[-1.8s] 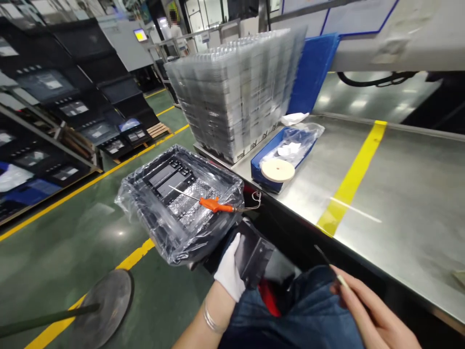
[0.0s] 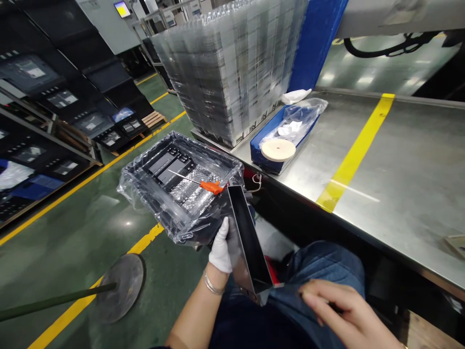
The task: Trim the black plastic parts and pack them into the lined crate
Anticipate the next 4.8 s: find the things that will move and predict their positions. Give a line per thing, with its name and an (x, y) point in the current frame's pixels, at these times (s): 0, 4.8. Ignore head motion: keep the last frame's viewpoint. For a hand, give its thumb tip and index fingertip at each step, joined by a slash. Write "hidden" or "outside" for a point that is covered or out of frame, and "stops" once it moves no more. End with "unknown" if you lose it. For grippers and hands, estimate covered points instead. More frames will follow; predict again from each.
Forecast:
black plastic housing: (246, 242) (264, 256)
thin metal trimming knife: (302, 291) (301, 247)
left hand: (232, 218)/(244, 217) (259, 264)/(255, 231)
right hand: (299, 292)/(299, 310) (310, 257)/(295, 241)

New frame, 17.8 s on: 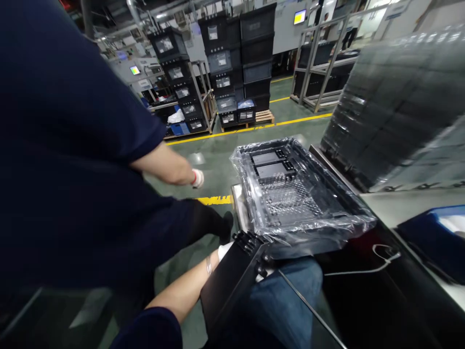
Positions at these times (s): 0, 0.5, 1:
black plastic housing: hidden (224, 255) (258, 285)

